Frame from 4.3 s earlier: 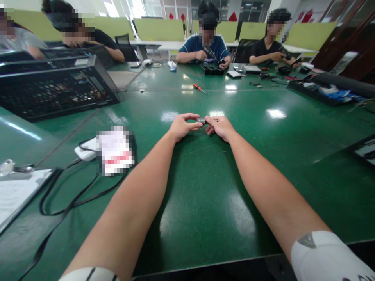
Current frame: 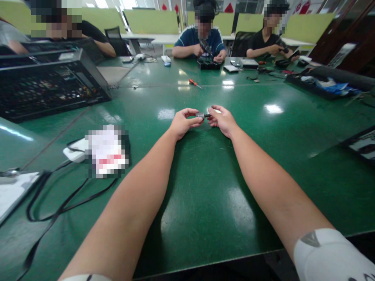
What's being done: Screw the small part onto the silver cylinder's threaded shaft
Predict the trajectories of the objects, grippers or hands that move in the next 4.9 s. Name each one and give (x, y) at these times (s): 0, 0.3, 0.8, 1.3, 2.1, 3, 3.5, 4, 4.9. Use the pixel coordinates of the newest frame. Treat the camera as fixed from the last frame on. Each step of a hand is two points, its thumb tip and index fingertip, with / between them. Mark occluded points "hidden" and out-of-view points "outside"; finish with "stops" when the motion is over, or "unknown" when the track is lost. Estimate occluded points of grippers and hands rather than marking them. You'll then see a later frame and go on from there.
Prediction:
silver cylinder with threaded shaft: (200, 116) (198, 137) (196, 203) (199, 205) (181, 189) (195, 112) (199, 116) (198, 129) (203, 190)
small dark coil spring: (207, 116) (205, 135) (208, 203) (211, 199) (232, 182) (211, 111) (204, 116) (206, 129) (215, 190)
left hand: (203, 122)/(197, 115) (199, 145)/(192, 135) (195, 215)/(189, 204) (199, 219)/(193, 208) (180, 199)/(176, 188) (195, 113)/(190, 109) (200, 118)/(195, 112) (200, 134)/(192, 127) (206, 203)/(198, 188)
right hand: (207, 108)/(210, 108) (225, 114)/(225, 116) (211, 220)/(205, 195) (212, 209)/(210, 200) (234, 190)/(232, 180) (210, 110)/(214, 108) (202, 115)/(205, 114) (219, 116)/(219, 118) (213, 200)/(214, 192)

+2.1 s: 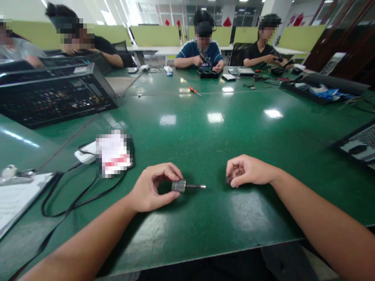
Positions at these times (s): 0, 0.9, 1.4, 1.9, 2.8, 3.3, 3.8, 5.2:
silver cylinder with threaded shaft: (181, 186) (194, 117) (198, 120) (197, 132) (201, 186) (202, 189) (196, 181) (187, 121)
small dark coil spring: (229, 180) (209, 115) (202, 120) (204, 132) (212, 187) (214, 188) (221, 178) (201, 119)
left hand: (180, 195)/(176, 185) (195, 117)/(190, 114) (199, 122)/(195, 117) (198, 137)/(191, 131) (204, 198)/(196, 186) (205, 200)/(196, 188) (199, 192)/(189, 181) (188, 124)/(182, 119)
right hand: (230, 187)/(229, 179) (209, 114)/(212, 113) (201, 120)/(204, 118) (216, 120)/(217, 121) (210, 196)/(211, 189) (213, 196)/(215, 192) (219, 184)/(222, 183) (200, 120)/(202, 116)

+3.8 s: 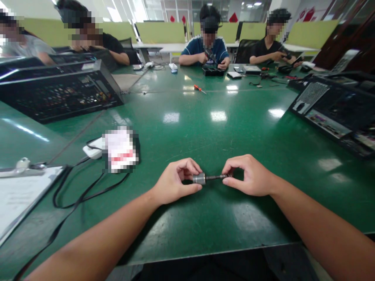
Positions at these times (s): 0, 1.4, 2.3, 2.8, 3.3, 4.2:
silver cylinder with threaded shaft: (201, 179) (192, 119) (199, 120) (201, 158) (206, 177) (208, 185)
small dark coil spring: (226, 176) (206, 117) (205, 119) (210, 158) (216, 177) (224, 187)
left hand: (203, 190)/(194, 179) (193, 121)/(187, 117) (200, 124)/(195, 118) (203, 165)/(196, 155) (206, 187)/(198, 175) (208, 197)/(202, 183)
right hand: (224, 182)/(226, 181) (205, 118)/(207, 115) (206, 110)/(208, 111) (216, 141)/(214, 141) (218, 178)/(216, 176) (223, 195)/(224, 192)

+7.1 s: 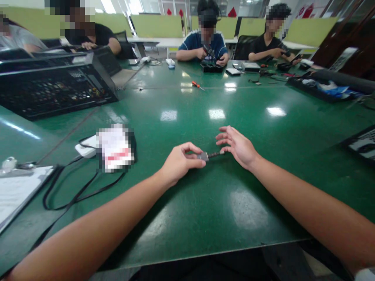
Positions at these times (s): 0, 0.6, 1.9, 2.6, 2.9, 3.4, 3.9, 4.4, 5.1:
silver cylinder with threaded shaft: (204, 157) (202, 185) (201, 195) (184, 110) (192, 114) (194, 116) (195, 118) (200, 190) (203, 186)
small dark coil spring: (213, 155) (212, 184) (238, 198) (222, 114) (208, 112) (206, 114) (202, 116) (211, 189) (215, 186)
left hand: (206, 165)/(197, 155) (202, 195)/(197, 188) (202, 210)/(196, 201) (185, 112)/(181, 109) (193, 117)/(189, 111) (195, 118)/(192, 112) (198, 121)/(193, 115) (202, 199)/(198, 189) (203, 197)/(203, 194)
right hand: (225, 126)/(218, 131) (219, 189)/(215, 181) (246, 204)/(245, 196) (218, 111)/(221, 109) (208, 111)/(209, 108) (205, 112)/(207, 109) (212, 105)/(211, 113) (223, 188)/(217, 169) (213, 196)/(215, 189)

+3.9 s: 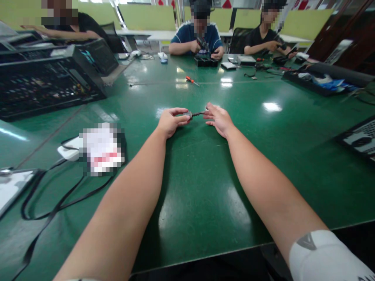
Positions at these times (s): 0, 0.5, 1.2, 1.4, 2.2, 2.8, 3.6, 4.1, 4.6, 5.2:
silver cylinder with threaded shaft: (190, 116) (195, 192) (199, 188) (196, 189) (175, 119) (189, 112) (196, 116) (200, 148) (195, 193) (198, 195)
small dark coil spring: (197, 114) (206, 191) (211, 188) (214, 188) (228, 113) (206, 111) (202, 116) (208, 148) (210, 188) (211, 191)
left hand: (193, 119)/(188, 112) (197, 202)/(193, 191) (199, 200)/(198, 197) (197, 200)/(195, 196) (180, 124)/(173, 118) (190, 114)/(186, 108) (199, 122)/(196, 111) (203, 156)/(198, 147) (202, 204)/(196, 192) (202, 209)/(198, 198)
right hand: (207, 102)/(206, 110) (220, 190)/(213, 169) (210, 197)/(211, 190) (215, 196)/(216, 191) (225, 116)/(227, 112) (206, 113)/(208, 109) (198, 115)/(201, 116) (213, 117)/(214, 118) (210, 204)/(212, 195) (208, 200)/(215, 193)

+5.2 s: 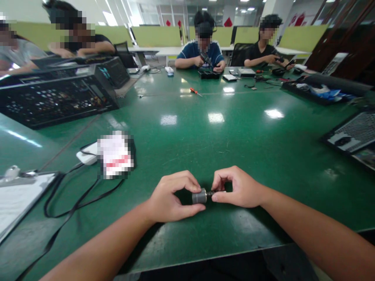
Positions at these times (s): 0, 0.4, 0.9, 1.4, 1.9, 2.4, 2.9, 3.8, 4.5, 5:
silver cylinder with threaded shaft: (200, 197) (182, 170) (186, 119) (191, 122) (191, 123) (192, 124) (195, 125) (194, 192) stops
small dark coil spring: (213, 194) (221, 171) (215, 118) (205, 120) (205, 122) (206, 123) (201, 123) (206, 189) (207, 190) (209, 191)
left hand: (205, 210)/(201, 199) (184, 178)/(179, 170) (190, 120)/(186, 118) (193, 123)/(190, 118) (193, 124)/(190, 119) (195, 129)/(191, 121) (198, 130)/(193, 124) (198, 200)/(193, 195) stops
right hand: (210, 202)/(217, 195) (220, 179)/(224, 171) (215, 114)/(217, 114) (206, 120)/(208, 116) (203, 122)/(206, 120) (204, 122)/(206, 117) (202, 120)/(205, 116) (206, 201)/(206, 192) (208, 198)/(211, 193) (211, 199)/(212, 194)

